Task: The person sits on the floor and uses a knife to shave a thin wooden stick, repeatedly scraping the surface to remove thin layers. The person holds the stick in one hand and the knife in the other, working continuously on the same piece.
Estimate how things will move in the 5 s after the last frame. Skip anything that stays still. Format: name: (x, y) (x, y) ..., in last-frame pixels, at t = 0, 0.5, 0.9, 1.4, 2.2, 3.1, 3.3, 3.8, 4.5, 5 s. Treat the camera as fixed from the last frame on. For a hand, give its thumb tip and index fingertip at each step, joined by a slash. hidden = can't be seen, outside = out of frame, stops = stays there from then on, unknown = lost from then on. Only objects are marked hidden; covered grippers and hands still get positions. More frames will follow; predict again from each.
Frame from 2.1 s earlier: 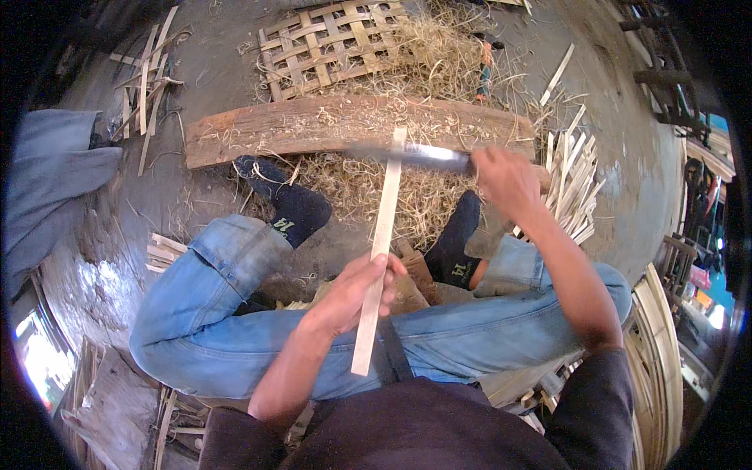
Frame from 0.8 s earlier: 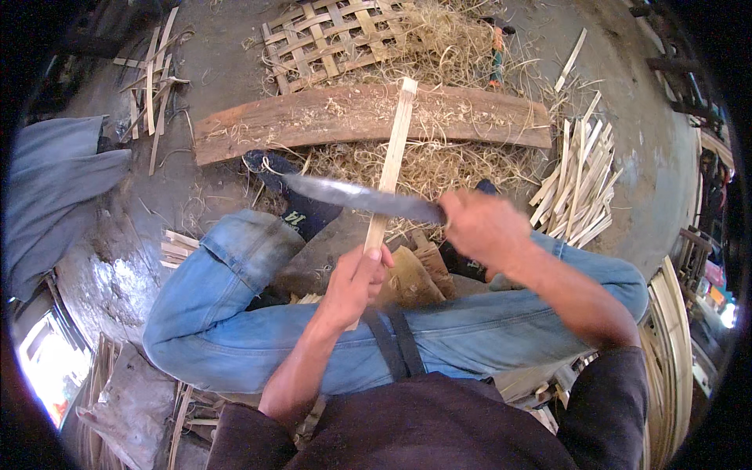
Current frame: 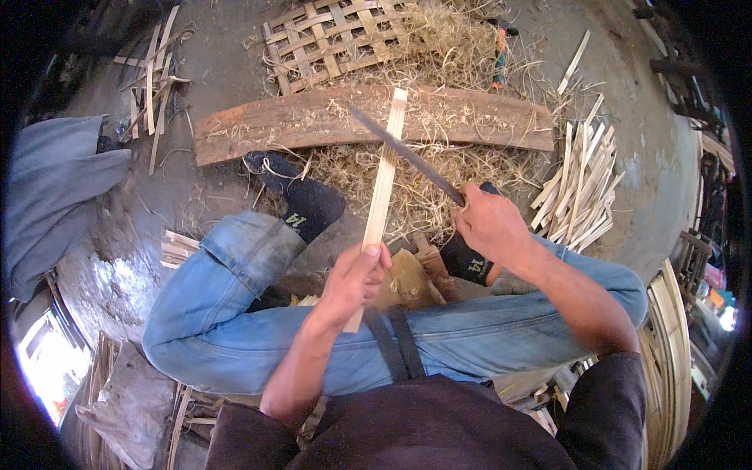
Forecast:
thin pale bamboo strip: (378, 211) (387, 214) (344, 193) (332, 193) (376, 201) (339, 198) (347, 198) (380, 187) (424, 193) (414, 195)
large knife with wooden handle: (442, 183) (479, 130) (452, 194) (450, 190) (422, 221) (467, 198) (469, 198) (465, 209) (465, 168) (467, 167)
left hand: (376, 247)/(384, 268) (379, 249)/(387, 273) (340, 225)/(361, 252) (330, 222)/(355, 252) (373, 236)/(382, 266) (323, 218)/(358, 251) (334, 221)/(365, 256) (363, 234)/(384, 258) (411, 255)/(393, 251) (401, 250)/(387, 252)
right hand: (460, 222)/(468, 213) (498, 170)/(505, 156) (489, 213)/(487, 189) (492, 202)/(485, 185) (468, 224)/(469, 211) (505, 214)/(500, 189) (503, 210)/(500, 190) (454, 224)/(461, 208) (429, 206)/(440, 192) (433, 208)/(445, 197)

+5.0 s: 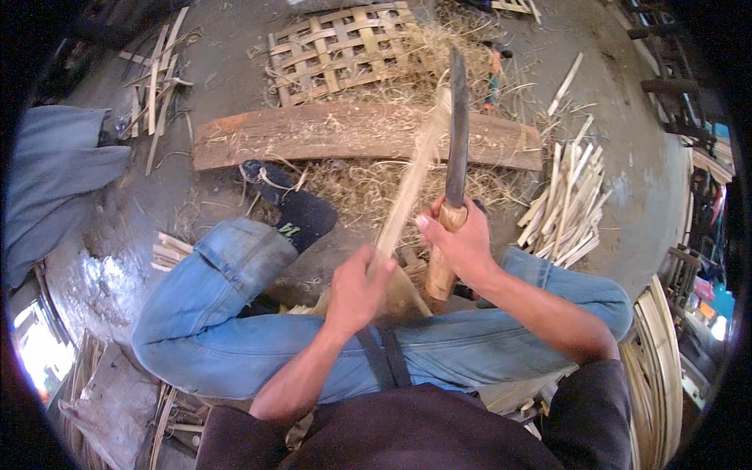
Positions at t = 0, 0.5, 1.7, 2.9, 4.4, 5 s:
thin pale bamboo strip: (403, 208) (373, 250) (406, 270) (237, 122) stops
large knife with wooden handle: (455, 182) (404, 218) (462, 175) (318, 171) (330, 172) (316, 174)
left hand: (388, 260)/(374, 262) (376, 246)/(394, 258) (402, 270)/(414, 290) (226, 112)/(248, 118) (232, 111)/(249, 124) (202, 113)/(228, 118)
right hand: (420, 220)/(432, 210) (434, 233)/(448, 217) (433, 213)/(443, 206) (331, 200)/(342, 187) (334, 195)/(347, 192) (324, 198)/(337, 194)

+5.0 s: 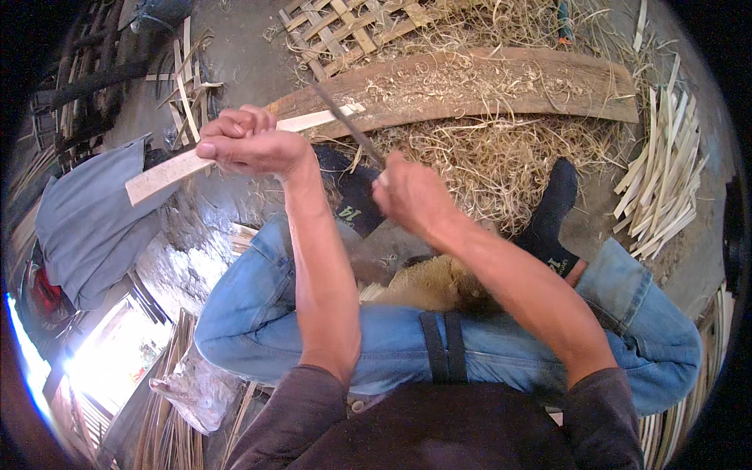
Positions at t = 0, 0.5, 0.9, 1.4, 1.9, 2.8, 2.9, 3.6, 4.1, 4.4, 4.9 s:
thin pale bamboo strip: (244, 142) (246, 140) (248, 128) (246, 134) (248, 133) (248, 122) stops
large knife with wooden handle: (370, 149) (374, 151) (386, 144) (381, 143) (373, 143) (386, 142) (388, 142) (379, 142) (377, 141) (373, 142) (393, 143)
left hand: (189, 155)/(232, 134) (192, 148)/(237, 134) (195, 141)/(241, 129) (200, 138)/(246, 129) (207, 141)/(249, 128) (206, 122)/(253, 119) (208, 116)/(256, 115) (203, 125)/(246, 118) (200, 126)/(246, 120) (200, 132)/(242, 121) (205, 118)/(249, 114)
right hand: (383, 176)/(400, 168) (386, 179)/(400, 169) (385, 179)/(400, 173) (392, 178)/(404, 170) (381, 181)/(398, 173) (396, 184)/(404, 166) (404, 179)/(413, 164) (386, 174)/(408, 167) (385, 176)/(403, 169) (377, 175)/(394, 166) (398, 169)/(418, 164)

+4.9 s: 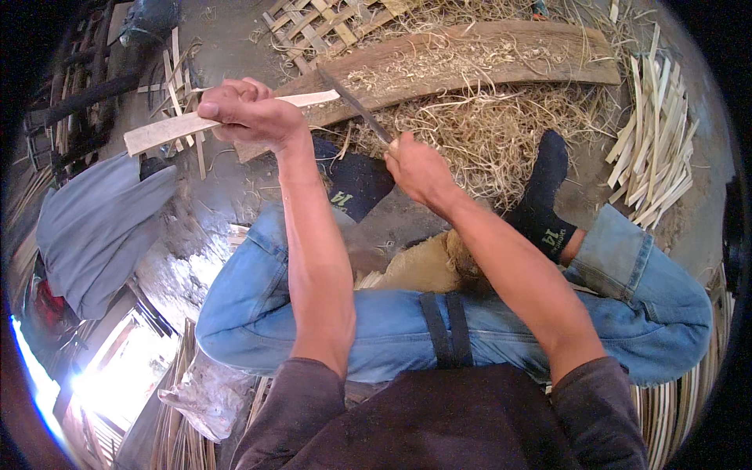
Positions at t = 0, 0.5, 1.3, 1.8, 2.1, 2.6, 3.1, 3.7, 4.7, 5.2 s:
thin pale bamboo strip: (233, 114) (237, 134) (237, 149) (239, 153) (239, 141) (284, 218) (461, 214) (405, 198) (438, 205) (450, 213)
large knife with wooden handle: (377, 129) (363, 129) (375, 134) (384, 124) (392, 126) (377, 57) (475, 20) (447, 158) (490, 93) (500, 100)
left hand: (195, 109)/(235, 107) (186, 143)/(225, 130) (193, 158)/(231, 143) (195, 164)/(234, 147) (198, 147)/(238, 134) (236, 314)/(252, 241) (458, 214)/(472, 202) (405, 202)/(427, 210) (442, 187)/(453, 197) (455, 191)/(464, 202)
right hand: (383, 155)/(403, 149) (371, 159)/(391, 155) (390, 158)/(405, 149) (397, 154)/(413, 144) (406, 155)/(419, 143) (335, 97)/(339, 98) (438, 118)/(453, 71) (513, 160)/(502, 135) (530, 115)/(529, 109) (540, 106)/(539, 98)

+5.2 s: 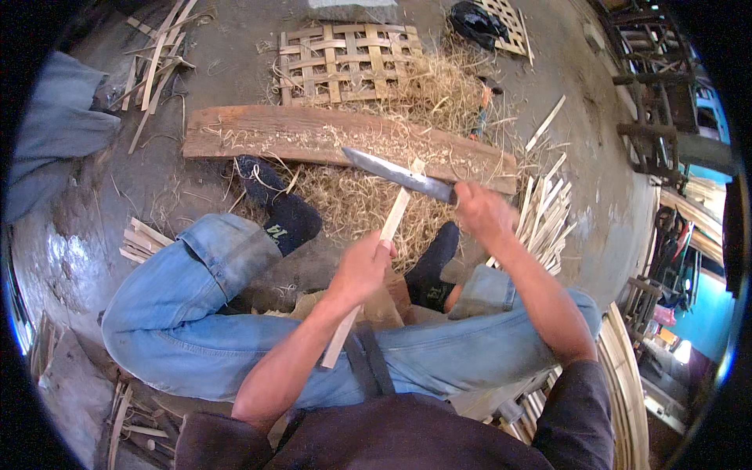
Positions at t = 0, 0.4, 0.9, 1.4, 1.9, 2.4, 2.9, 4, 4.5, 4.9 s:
thin pale bamboo strip: (376, 261) (373, 263) (377, 264) (370, 254) (370, 254) (374, 256) (382, 248) (392, 265) (361, 268) (367, 268)
large knife with wooden handle: (434, 188) (418, 208) (479, 165) (413, 224) (430, 208) (467, 179) (452, 187) (466, 181) (447, 184) (419, 215)
left hand: (387, 243)/(387, 254) (381, 240)/(384, 254) (382, 250)/(388, 267) (379, 233)/(385, 254) (380, 237)/(384, 263) (383, 240)/(386, 262) (383, 235)/(387, 227) (401, 248)/(411, 252) (376, 234)/(386, 224) (382, 240)/(390, 250)
right hand: (461, 199)/(462, 193) (454, 213)/(456, 211) (481, 198)/(487, 188) (439, 242)/(443, 233) (452, 233)/(454, 222) (477, 213)/(483, 199) (474, 211)/(476, 195) (446, 212)/(461, 197) (470, 213)/(474, 200) (444, 246)/(446, 239)

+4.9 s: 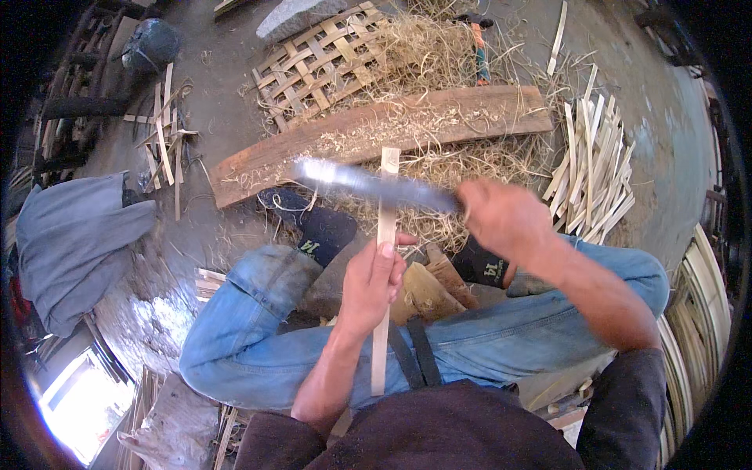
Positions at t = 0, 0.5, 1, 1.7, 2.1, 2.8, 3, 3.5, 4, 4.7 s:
thin pale bamboo strip: (384, 269) (392, 273) (400, 274) (403, 274) (408, 270) (407, 268) (405, 270) (419, 293) (389, 293) (392, 301)
large knife with wooden handle: (429, 197) (432, 193) (425, 217) (429, 215) (428, 209) (474, 155) (470, 139) (468, 141) (425, 213) (428, 232)
left hand: (388, 239)/(408, 243) (399, 242)/(415, 259) (406, 241)/(417, 259) (410, 245)/(418, 264) (416, 241)/(423, 262) (416, 247)/(422, 265) (413, 250)/(419, 268) (432, 252)/(447, 266) (396, 235)/(414, 254) (404, 243)/(417, 260)
right hand: (467, 223)/(468, 214) (472, 209)/(474, 201) (468, 224)/(466, 217) (472, 206)/(472, 200) (469, 217)/(468, 212) (505, 177)/(507, 168) (499, 169)/(502, 160) (447, 184)/(454, 173) (462, 233)/(464, 214) (471, 231)/(469, 216)

